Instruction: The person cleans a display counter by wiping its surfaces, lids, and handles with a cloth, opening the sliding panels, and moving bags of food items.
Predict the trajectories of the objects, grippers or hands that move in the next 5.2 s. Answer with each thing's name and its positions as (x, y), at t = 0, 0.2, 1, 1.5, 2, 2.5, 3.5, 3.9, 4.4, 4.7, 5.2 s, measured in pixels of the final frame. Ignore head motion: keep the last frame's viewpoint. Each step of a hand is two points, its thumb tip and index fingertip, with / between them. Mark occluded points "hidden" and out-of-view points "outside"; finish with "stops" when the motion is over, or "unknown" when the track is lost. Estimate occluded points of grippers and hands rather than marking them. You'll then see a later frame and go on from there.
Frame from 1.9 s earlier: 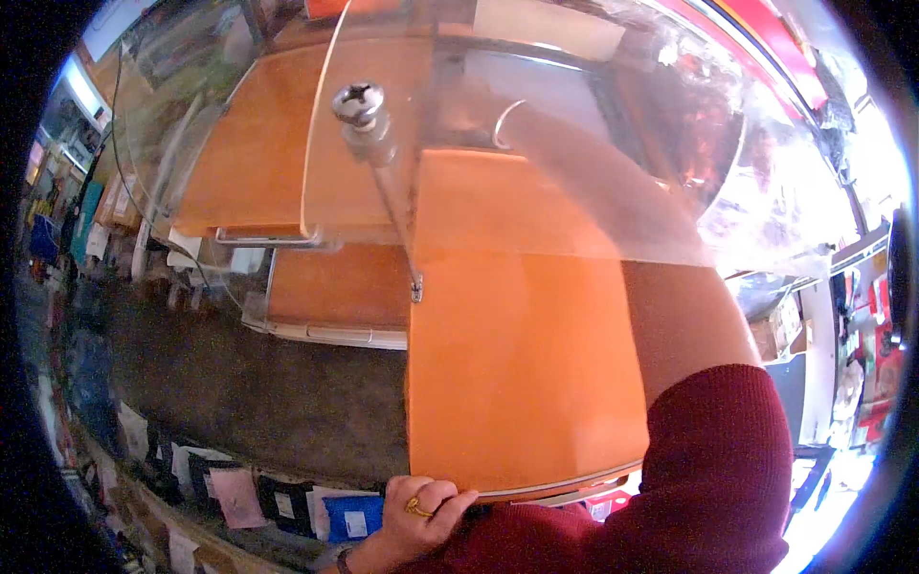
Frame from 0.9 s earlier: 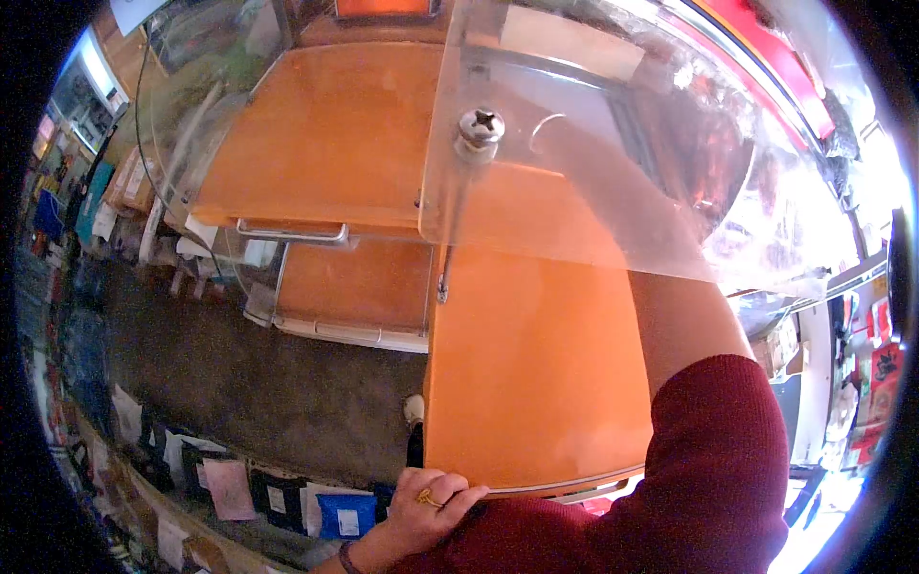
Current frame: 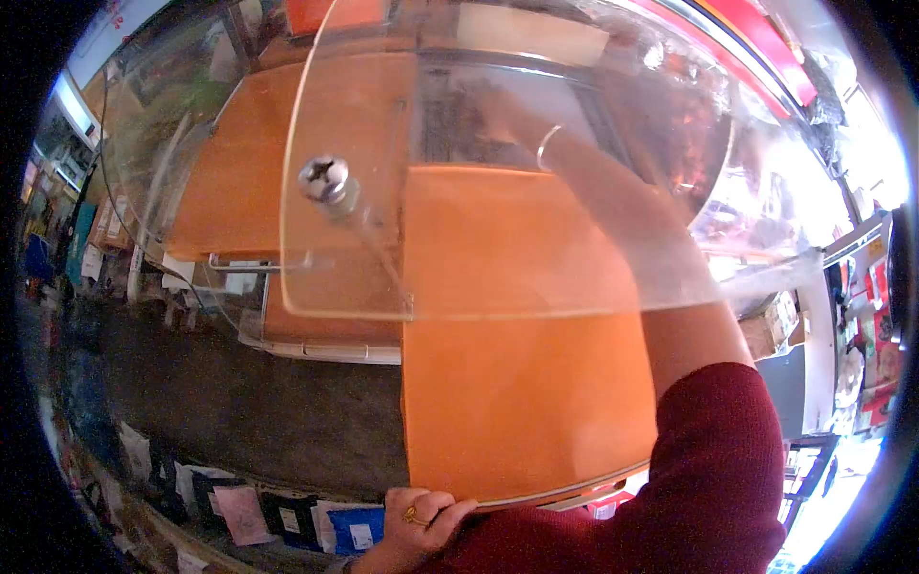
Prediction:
gray-brown cleaning cloth: (457, 122) (465, 90) (434, 120) (489, 135) (492, 225) (425, 281) (732, 383) (483, 446) (641, 468) (559, 412) (544, 348)
orange sliding tray with metal handle: (524, 323) (524, 323) (524, 323) (524, 323) (524, 323) (524, 323) (524, 323) (524, 323) (579, 305) (563, 248) (539, 188)
clear curved acrylic lid: (524, 151) (524, 151) (524, 151) (524, 151) (524, 151) (524, 151) (524, 151) (524, 151) (582, 163) (568, 147) (541, 132)
left hand: (457, 513)/(470, 506) (464, 507)/(464, 496) (459, 500)/(472, 491) (462, 516)/(470, 508) (464, 514)/(472, 507) (460, 508)/(470, 503) (463, 511)/(470, 504) (464, 505)/(465, 503) (459, 438)/(459, 441) (480, 402)/(478, 402) (487, 358)/(485, 351)
right hand: (469, 127)/(465, 108) (470, 105)/(469, 94) (442, 118)/(428, 102) (523, 155)/(499, 131) (519, 208)/(507, 176) (439, 299)/(412, 256) (743, 381)/(746, 356) (527, 488)/(505, 471) (656, 472)/(653, 443) (577, 415)/(566, 381) (556, 327)/(539, 305)

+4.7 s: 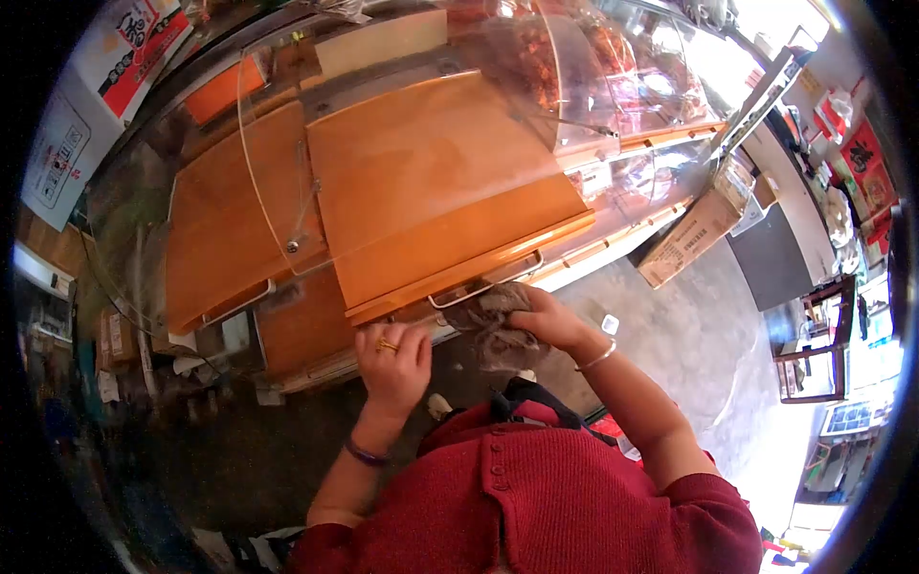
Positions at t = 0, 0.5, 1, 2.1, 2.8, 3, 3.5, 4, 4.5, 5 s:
gray-brown cleaning cloth: (495, 323) (468, 279) (481, 275) (494, 301) (865, 165) (718, 1) (772, 75) (773, 143) (510, 396) (472, 255)
orange sliding tray with metal handle: (434, 194) (418, 160) (419, 133) (419, 133) (419, 133) (419, 133) (419, 133) (419, 133) (419, 133) (420, 144)
clear curved acrylic lid: (409, 122) (407, 118) (409, 108) (409, 108) (409, 108) hidden hidden hidden hidden (403, 103)
bag of bread rolls with red label: hidden hidden outside hidden outside (633, 95) (545, 177) (526, 155) (469, 98) (329, 393)
left hand: (421, 334)/(416, 332) (414, 299)/(411, 294) (394, 287)/(391, 274) unknown
right hand: (510, 320)/(492, 296) (468, 258)/(452, 247) (488, 255)/(470, 233) (509, 282)/(491, 256) (862, 246)/(873, 144) (733, 113)/outside (785, 80)/(800, 12) (803, 153)/(779, 92) (551, 400)/(519, 385) (501, 220)/(463, 214)

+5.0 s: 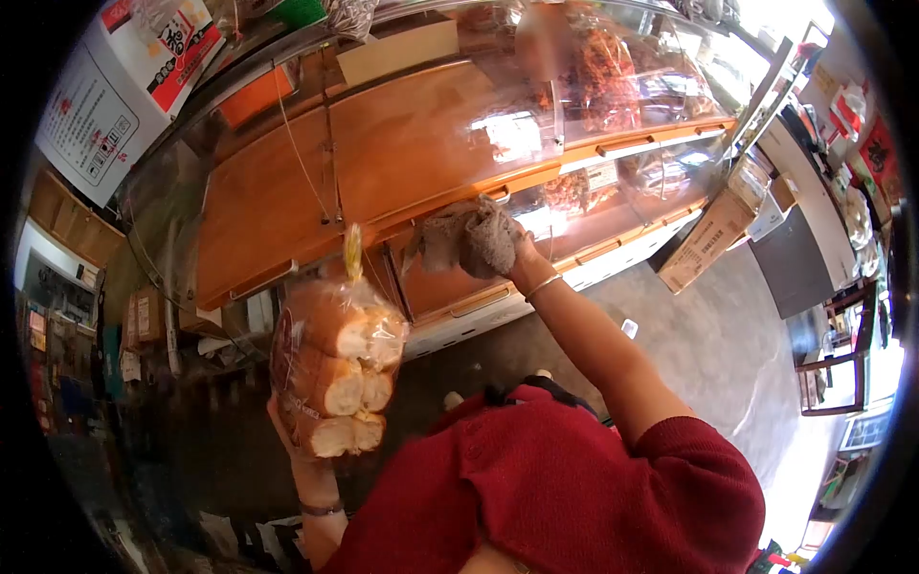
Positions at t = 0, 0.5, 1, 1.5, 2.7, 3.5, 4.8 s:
gray-brown cleaning cloth: (471, 238) (499, 312) (506, 341) (504, 330) (514, 322) (563, 230) (507, 209)
orange sliding tray with metal handle: (431, 143) (444, 192) (465, 217) (468, 211) (440, 147) stops
clear curved acrylic lid: (416, 108) (410, 117) (429, 104) (425, 125) (416, 108) stops
bag of bread rolls with red label: (337, 362) (352, 409) (427, 186) (399, 105) stops
left hand: (276, 388)/(294, 363) (263, 408)/(289, 383) (358, 214)/(378, 208) (430, 234)/(393, 206) (451, 280)/(451, 271) (450, 190)/(470, 210) (451, 190)/(468, 213)
right hand: (496, 206)/(464, 202) (515, 282)/(496, 272) (528, 313)/(507, 295) (521, 306)/(505, 292) (521, 299)/(505, 277) (577, 226)/(577, 208) (513, 228)/(508, 208)

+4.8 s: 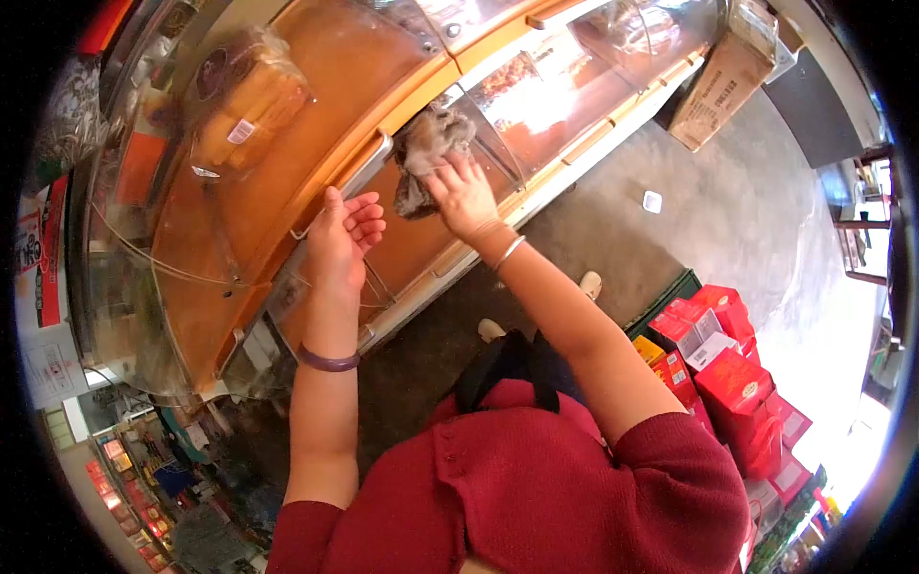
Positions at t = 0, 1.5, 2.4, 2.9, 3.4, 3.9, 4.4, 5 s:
gray-brown cleaning cloth: (428, 155) (511, 218) (553, 328) (690, 239) (811, 172) (779, 127) (776, 82) (794, 70)
left hand: (329, 186)/(370, 195) (327, 188)/(365, 193) (332, 185)/(370, 191) (500, 194)/(512, 202) (731, 238)/(723, 196) (724, 64)/(746, 80) (775, 55)/(793, 65) (689, 88)/(691, 92)
right hand: (447, 177)/(428, 154) (513, 248)/(507, 221) (547, 324)/(545, 306) (708, 220)/(700, 208) (868, 163)/(862, 133) (875, 199)/(872, 176) (792, 92)/(778, 75) (800, 49)/(782, 47)

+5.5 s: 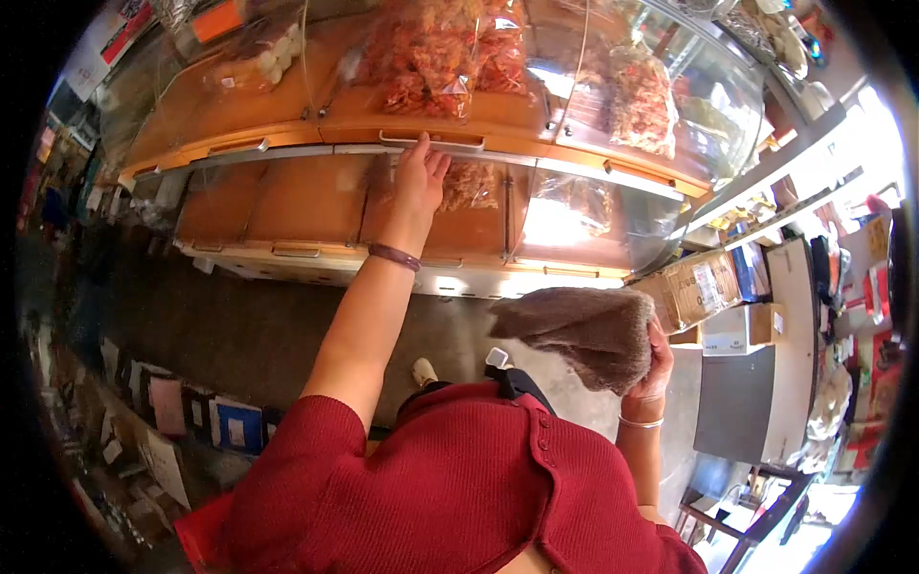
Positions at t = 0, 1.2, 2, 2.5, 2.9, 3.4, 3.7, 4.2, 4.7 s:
gray-brown cleaning cloth: (586, 330) (515, 233) (497, 222) (515, 217) (553, 217) (536, 203) (568, 246) (540, 135) (535, 137)
orange sliding tray with metal handle: (438, 89) (424, 187) (430, 176) stops
clear curved acrylic lid: (438, 50) hidden hidden hidden hidden (438, 73) stops
clear bag of orange-red twisted snacks: (500, 50) (500, 50) (500, 50) (500, 50) (500, 50) (500, 50) (480, 100) stops
left hand: (425, 135)/(429, 138) (410, 250)/(410, 244) (409, 252)/(410, 248) (407, 252)/(409, 247) (407, 254)/(409, 249) (532, 243)/(542, 225) (534, 179)/(547, 171) (525, 171)/(528, 169) (524, 170)/(526, 169)
right hand: (655, 324)/(633, 297) (531, 228)/(496, 206) (514, 219)/(481, 209) (530, 229)/(508, 218) (562, 205)/(536, 187) (542, 233)/(533, 199) (580, 238)/(563, 213) (527, 154)/(531, 141) (528, 167)/(531, 156)

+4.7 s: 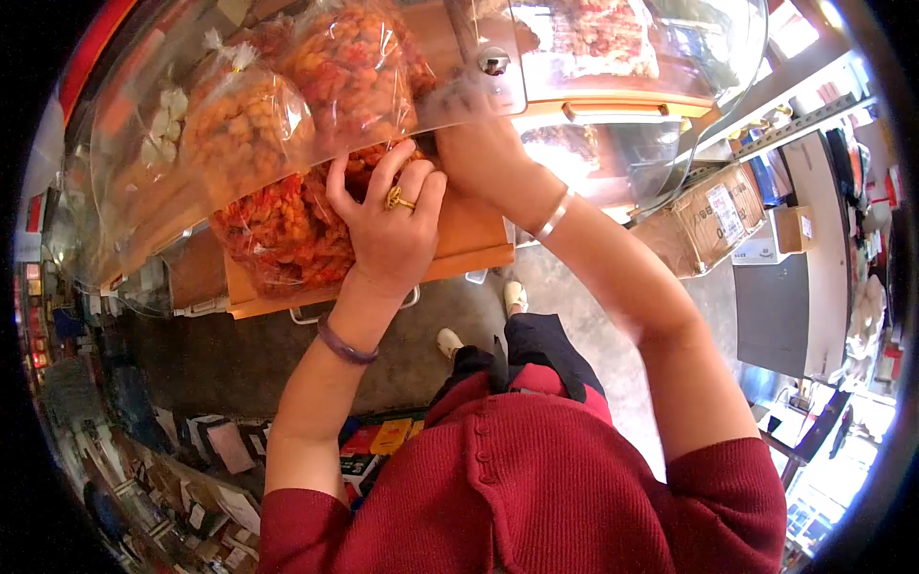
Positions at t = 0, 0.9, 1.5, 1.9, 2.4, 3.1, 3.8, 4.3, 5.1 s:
gray-brown cleaning cloth: (452, 108) (465, 169) (451, 120) (557, 248) (442, 186) (438, 213) (362, 390) (220, 293) (237, 221)
clear bag of orange-red twisted snacks: (359, 89) (349, 90) (357, 96) (355, 82) (346, 75) (345, 80) (344, 139) stops
left hand: (430, 185)/(432, 182) (427, 181)/(429, 178) (429, 182)/(433, 178) (435, 188)/(439, 171) (445, 194)/(436, 159) (442, 193)/(445, 164) (349, 373)/(346, 332) (234, 275)/(232, 265) (224, 237)/(230, 210)
right hand: (454, 153)/(456, 134) (458, 192)/(459, 169) (473, 158)/(460, 143) (571, 205)/(552, 190) (469, 88)/(453, 70) (469, 140)/(450, 110) (379, 390)/(346, 342) (405, 324)/(374, 293) (394, 326)/(368, 306)

